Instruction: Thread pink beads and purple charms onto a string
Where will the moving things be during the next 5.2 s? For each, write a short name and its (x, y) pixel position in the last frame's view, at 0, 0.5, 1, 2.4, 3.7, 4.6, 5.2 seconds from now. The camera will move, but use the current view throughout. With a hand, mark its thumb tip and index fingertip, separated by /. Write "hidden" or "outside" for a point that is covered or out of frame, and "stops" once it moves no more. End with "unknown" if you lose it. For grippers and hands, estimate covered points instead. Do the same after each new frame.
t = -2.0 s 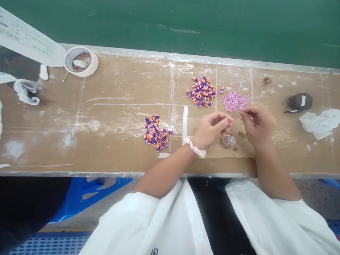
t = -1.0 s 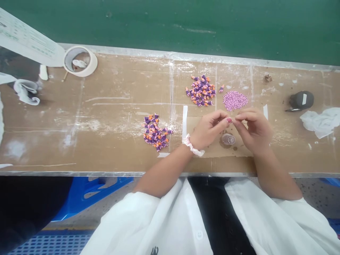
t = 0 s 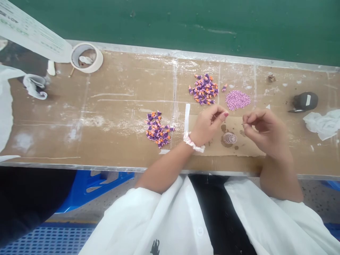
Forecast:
purple and orange charm: (172, 129) (172, 129) (172, 129) (236, 119) (237, 132) stops
left hand: (231, 114)/(226, 120) (229, 110)/(224, 116) (221, 125)/(218, 127) (239, 119)/(231, 121) (239, 132)/(235, 133) (239, 133)/(234, 134) (240, 128)/(233, 132)
right hand: (242, 128)/(248, 127) (235, 141)/(236, 144) (240, 139)/(243, 142) (246, 132)/(257, 130) (241, 138)/(251, 141) (240, 137)/(249, 141) (239, 135)/(237, 135)

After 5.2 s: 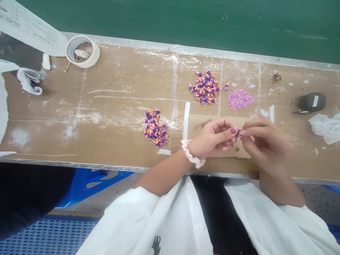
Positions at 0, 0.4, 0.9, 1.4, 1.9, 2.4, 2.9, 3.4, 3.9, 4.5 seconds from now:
purple and orange charm: (239, 135) (239, 133) (239, 136) (242, 137) (241, 139) (241, 140) (238, 140) (230, 119) (225, 117) (237, 132)
left hand: (243, 131)/(234, 134) (242, 130)/(235, 133) (242, 132)/(236, 135) (243, 136)/(239, 136) (243, 138)/(240, 137) (244, 139)/(239, 140) (246, 138)/(239, 137) (233, 120)/(228, 119) (229, 116)/(223, 117) (240, 130)/(235, 131)
right hand: (241, 137)/(239, 138) (243, 136)/(240, 134) (239, 138)/(240, 137) (248, 135)/(249, 134) (241, 138)/(244, 135) (243, 139)/(255, 141) (248, 137)/(261, 136) (241, 142)/(242, 143) (235, 144)/(232, 147) (246, 141)/(260, 144)

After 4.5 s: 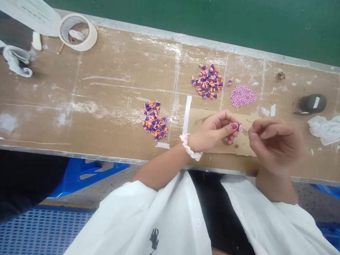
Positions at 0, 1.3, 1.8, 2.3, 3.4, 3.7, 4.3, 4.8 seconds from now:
purple and orange charm: (239, 127) (231, 110) hidden hidden hidden hidden hidden hidden
left hand: (243, 126)/(237, 127) (233, 110)/(230, 110) (222, 105)/(218, 87) (238, 117)/(236, 115) (245, 128)/(238, 129) (244, 129)/(237, 130) (237, 127)/(237, 128) (231, 117)/(231, 118)
right hand: (247, 138)/(262, 140) (272, 115)/(277, 114) (257, 111)/(255, 112) (257, 108)/(258, 110) (240, 131)/(250, 131) (240, 132)/(249, 132) (246, 133)/(251, 130) (235, 139)/(233, 141)

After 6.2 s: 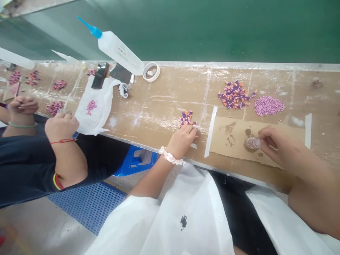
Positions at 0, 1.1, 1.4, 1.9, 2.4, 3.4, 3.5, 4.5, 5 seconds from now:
purple and orange charm: hidden hidden (241, 127) (255, 124) (260, 135) (261, 138) (261, 139) hidden hidden
left hand: (195, 135)/(194, 134) (197, 128)/(201, 131) (241, 125)/(238, 123) (259, 124)/(250, 126) (263, 131)/(255, 134) (262, 135)/(254, 136) (262, 136)/(253, 137) (249, 113)/(249, 94) (264, 127)/(262, 128)
right hand: (262, 142)/(262, 144) (262, 139)/(262, 139) (271, 136)/(277, 133) (274, 135)/(284, 136) (265, 139)/(275, 140) (262, 143)/(269, 147) (261, 143)/(268, 147) (279, 119)/(280, 123) (263, 128)/(262, 127)

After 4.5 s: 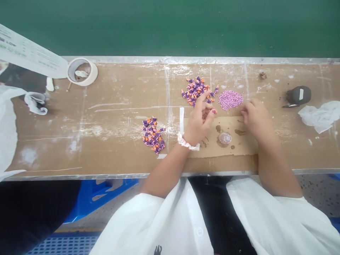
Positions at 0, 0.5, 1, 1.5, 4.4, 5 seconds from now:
left hand: (215, 112)/(212, 92) (230, 125)/(230, 125) (230, 128)/(228, 131) (229, 129)/(230, 132) unknown
right hand: (241, 111)/(243, 115) (230, 124)/(229, 124) (229, 130)/(232, 130) (231, 132)/(237, 133) unknown

